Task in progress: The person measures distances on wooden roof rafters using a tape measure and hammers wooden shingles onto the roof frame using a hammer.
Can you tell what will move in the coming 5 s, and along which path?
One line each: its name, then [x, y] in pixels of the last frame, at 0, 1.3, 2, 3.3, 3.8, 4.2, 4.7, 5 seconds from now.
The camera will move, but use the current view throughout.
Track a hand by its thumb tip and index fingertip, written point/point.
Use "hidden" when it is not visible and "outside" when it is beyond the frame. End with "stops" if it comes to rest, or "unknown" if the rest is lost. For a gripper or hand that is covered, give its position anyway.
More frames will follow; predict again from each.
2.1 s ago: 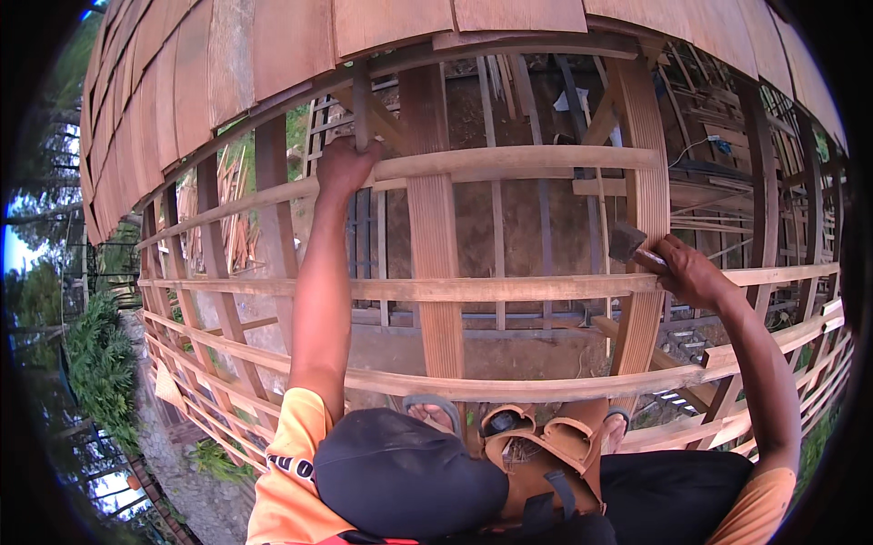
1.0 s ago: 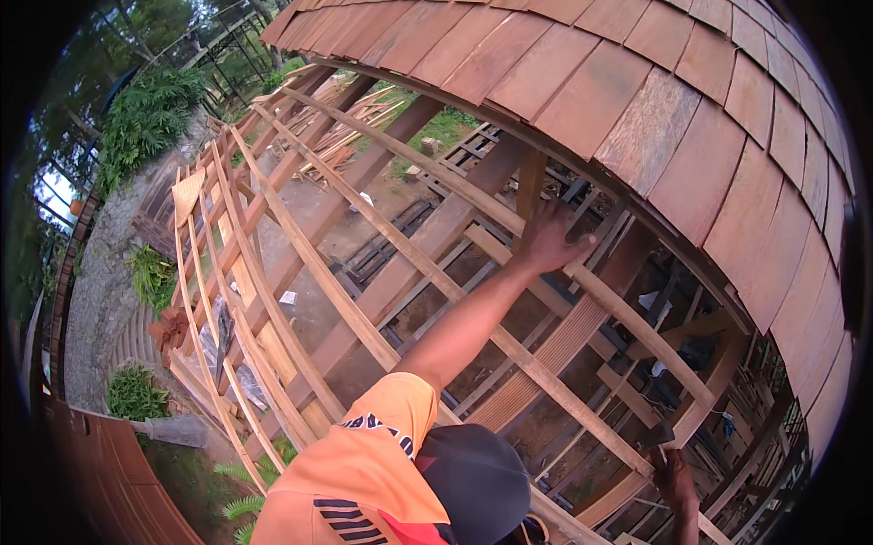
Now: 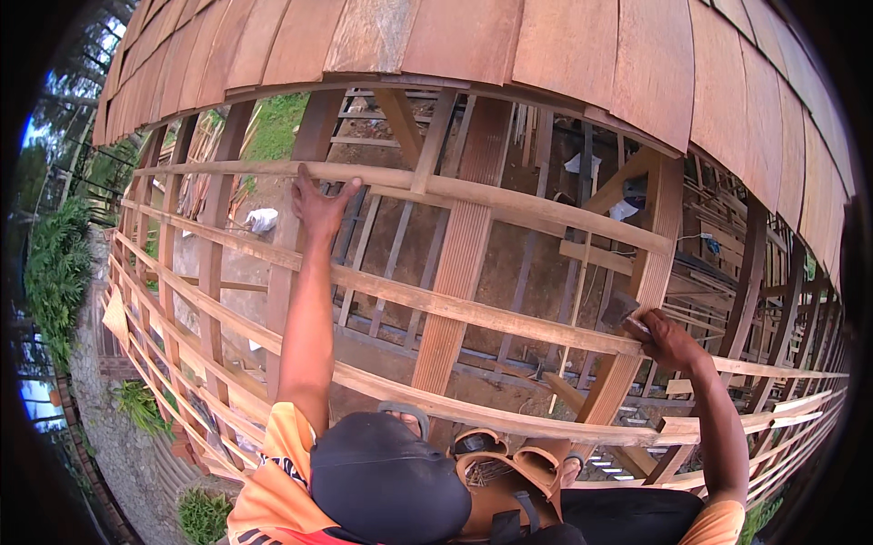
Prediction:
hatchet-style hammer with wooden handle: [633, 324] [663, 317] [646, 327] [649, 339] [639, 333] [632, 330] stops
short notched wooden spacer stick: [432, 140] [432, 140] [455, 120] [292, 113] [462, 141] [468, 136] [466, 133] [478, 134]
left hand: [361, 183]/[301, 166] [333, 157]/[294, 160] [481, 142]/[459, 123] [294, 119]/[290, 108] [470, 137]/[460, 126] [479, 142]/[464, 126] [475, 146]/[458, 132] [520, 226]/[497, 209]
right hand: [649, 350]/[644, 325] [674, 336]/[665, 317] [656, 350]/[645, 328] [657, 360]/[649, 332] [653, 358]/[651, 332] [648, 357]/[648, 333] stops

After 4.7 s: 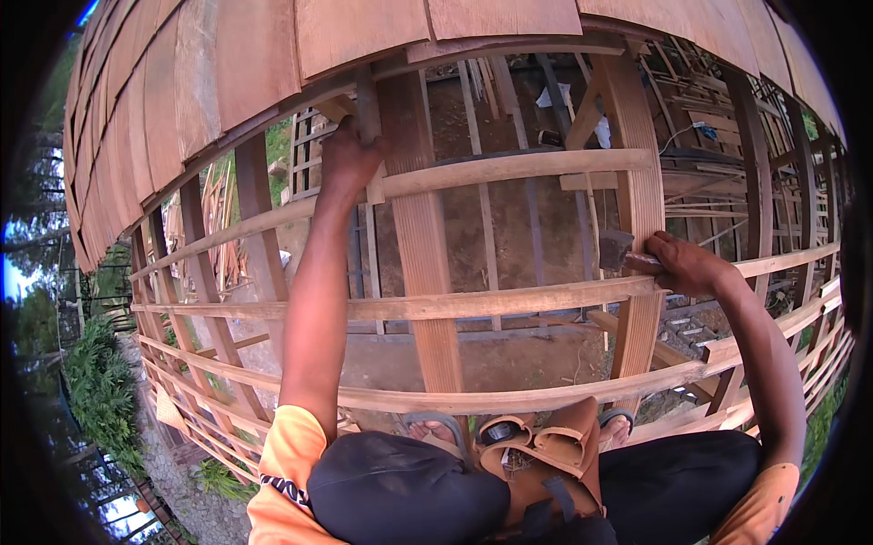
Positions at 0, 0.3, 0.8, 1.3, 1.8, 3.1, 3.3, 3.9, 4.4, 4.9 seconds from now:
hatchet-style hammer with wooden handle: [633, 259] [633, 262] [628, 243] [627, 257] [615, 254] [536, 220] [501, 210] [444, 188] [447, 189] [477, 223]
left hand: [386, 140]/[366, 134] [428, 216]/[403, 206] [492, 482]/[488, 477] [503, 468]/[506, 460] [510, 474]/[516, 468] [413, 163]/[406, 160] [414, 170]/[406, 164] [424, 180]/[416, 173] [423, 183]/[416, 178] [352, 161]/[338, 154]
right hand: [663, 281]/[647, 255] [663, 282]/[650, 256] [660, 266]/[650, 243] [655, 275]/[644, 253] [653, 270]/[641, 254] [541, 267]/[555, 245] [497, 247]/[521, 235] [463, 216]/[476, 199] [470, 224]/[483, 208] [490, 263]/[507, 255]

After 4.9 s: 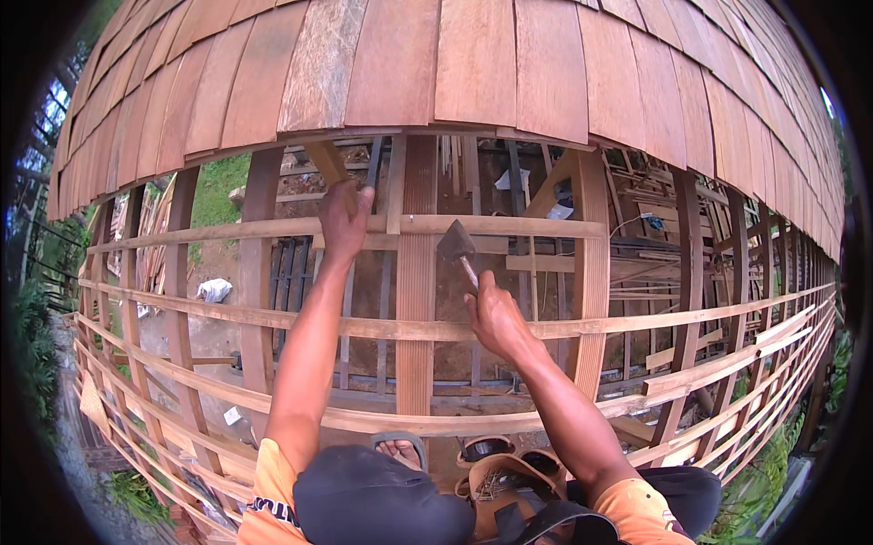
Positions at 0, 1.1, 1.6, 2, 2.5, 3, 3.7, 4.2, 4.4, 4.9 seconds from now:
hatchet-style hammer with wooden handle: [465, 264] [447, 261] [456, 227] [453, 228] [451, 235] [458, 231] [562, 292] [518, 260] [461, 222] [482, 212]
left hand: [374, 194]/[359, 185] [403, 204]/[390, 202] [406, 203]/[395, 204] [407, 201]/[396, 209] [406, 201]/[397, 210] [407, 202]/[399, 207] [406, 203]/[395, 214] [410, 201]/[401, 210] [411, 206]/[402, 217] [405, 203]/[393, 220]
right hand: [472, 298]/[486, 293] [455, 292]/[468, 285] [462, 255]/[471, 231] [461, 258]/[473, 246] [465, 261]/[470, 240] [463, 255]/[475, 236] [463, 276]/[475, 223] [477, 281]/[484, 246] [454, 247]/[464, 224] [446, 249]/[458, 225]

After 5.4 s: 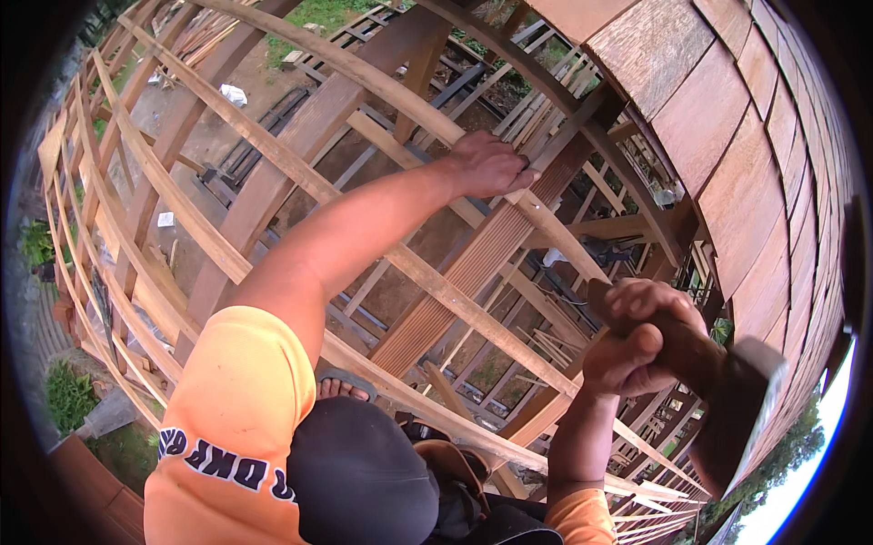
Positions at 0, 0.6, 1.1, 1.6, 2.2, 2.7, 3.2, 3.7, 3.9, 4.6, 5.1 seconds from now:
hatchet-style hammer with wooden handle: [693, 361] [560, 276] [512, 300] [558, 297] [594, 245] [632, 254] [603, 245] [553, 249] [576, 246] [557, 175] [562, 176]
short notched wooden spacer stick: [562, 139] hidden hidden [573, 143] [497, 76] [494, 72] [490, 76] [489, 73] [465, 99] hidden hidden
left hand: [537, 179]/[504, 179] [529, 168]/[504, 161] [514, 158]/[493, 147] [548, 159]/[529, 135] [480, 118]/[467, 102] [477, 119]/[463, 106] [481, 121]/[467, 104] [474, 123]/[465, 110] [445, 159]/[443, 141] unknown
right hand: [632, 331]/[646, 294] [546, 300]/[558, 299] [503, 347]/[515, 332] [542, 318]/[562, 291] [578, 274]/[587, 261] [600, 294]/[601, 274] [578, 284]/[586, 275] [543, 280]/[554, 281] [555, 271]/[565, 270] [549, 203]/[552, 205] [551, 208]/[556, 208]

